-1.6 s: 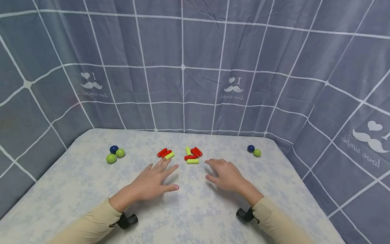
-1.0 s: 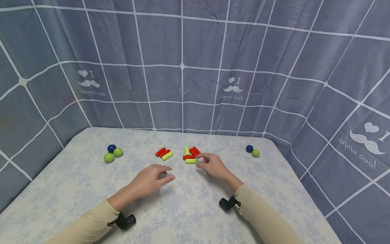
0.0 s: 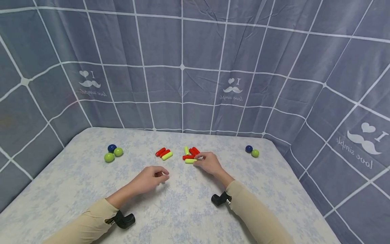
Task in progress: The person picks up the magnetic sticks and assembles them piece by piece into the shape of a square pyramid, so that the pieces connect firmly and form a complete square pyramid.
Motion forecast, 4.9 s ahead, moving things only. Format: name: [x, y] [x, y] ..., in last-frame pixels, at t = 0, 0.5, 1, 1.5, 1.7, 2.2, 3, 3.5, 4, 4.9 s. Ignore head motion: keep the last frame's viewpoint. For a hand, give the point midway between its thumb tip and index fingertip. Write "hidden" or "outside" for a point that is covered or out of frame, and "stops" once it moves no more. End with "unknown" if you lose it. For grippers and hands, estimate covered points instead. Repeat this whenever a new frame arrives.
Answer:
yellow-green magnetic stick: [191, 161] [192, 163] [195, 166] stops
green ball: [109, 157] [109, 157] [109, 157] [109, 157] [109, 157] [109, 157] [109, 158] [109, 157] [111, 158] [135, 162]
left hand: [167, 177] [161, 178] [147, 169] [130, 165] [122, 162] [110, 156] [105, 155] [105, 157] [108, 159] [134, 161]
right hand: [192, 162] [193, 164] [196, 167] stops

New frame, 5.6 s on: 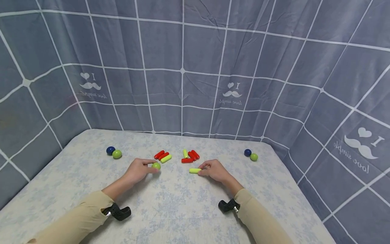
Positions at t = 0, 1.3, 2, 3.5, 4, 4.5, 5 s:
green ball: [157, 166] [181, 170] [186, 169] [186, 171] stops
left hand: [155, 166] [182, 170] [186, 170] stops
right hand: [196, 172] [196, 172] [196, 171] [196, 172] [197, 172] [197, 173] [205, 168]

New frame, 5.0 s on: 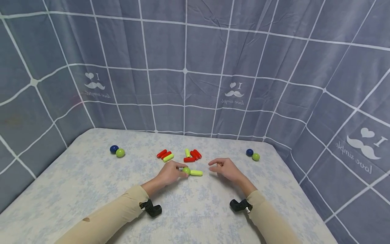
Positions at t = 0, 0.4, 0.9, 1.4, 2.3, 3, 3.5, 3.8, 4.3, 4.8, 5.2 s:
green ball: [256, 157] [256, 157] [256, 157] [256, 157] [255, 157] [250, 161] [239, 164] [231, 166] [219, 169] [210, 172] [207, 172]
right hand: [207, 167] [226, 160] [242, 157] [252, 154] [255, 158] [249, 161] [237, 163] [230, 165] [217, 169] [208, 172] [204, 172]

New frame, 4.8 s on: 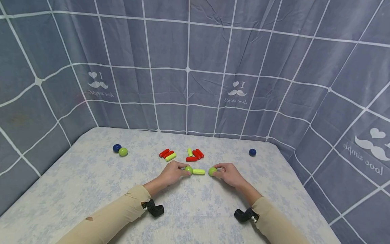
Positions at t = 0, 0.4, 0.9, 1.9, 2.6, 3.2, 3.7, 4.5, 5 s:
yellow-green magnetic stick: [199, 171] [199, 171] [199, 172] [203, 174] [208, 176] stops
green ball: [188, 170] [189, 170] [189, 171] [197, 181] [209, 186] stops
left hand: [189, 170] [188, 170] [189, 172] [196, 184] [205, 192] [202, 191] [195, 169] [190, 158] [189, 161]

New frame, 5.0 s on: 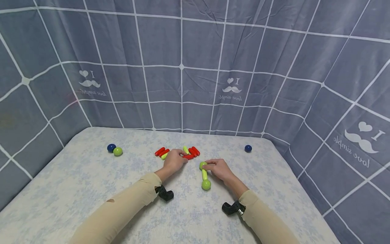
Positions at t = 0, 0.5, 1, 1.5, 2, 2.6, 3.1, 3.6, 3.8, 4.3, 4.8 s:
red magnetic stick: [188, 157] [190, 159] [192, 164] stops
left hand: [185, 159] [186, 160] [188, 165] [191, 166] [190, 165] [175, 162] [156, 156] [136, 149] [131, 148] [117, 147] [117, 148]

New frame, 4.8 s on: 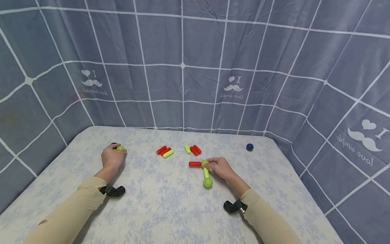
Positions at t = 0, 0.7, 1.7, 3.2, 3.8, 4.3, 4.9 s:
green ball: [121, 149] [123, 150] [143, 154] [180, 162] [185, 164] stops
left hand: [119, 147] [122, 150] [142, 153] [181, 163] [186, 164] [189, 169] [207, 186]

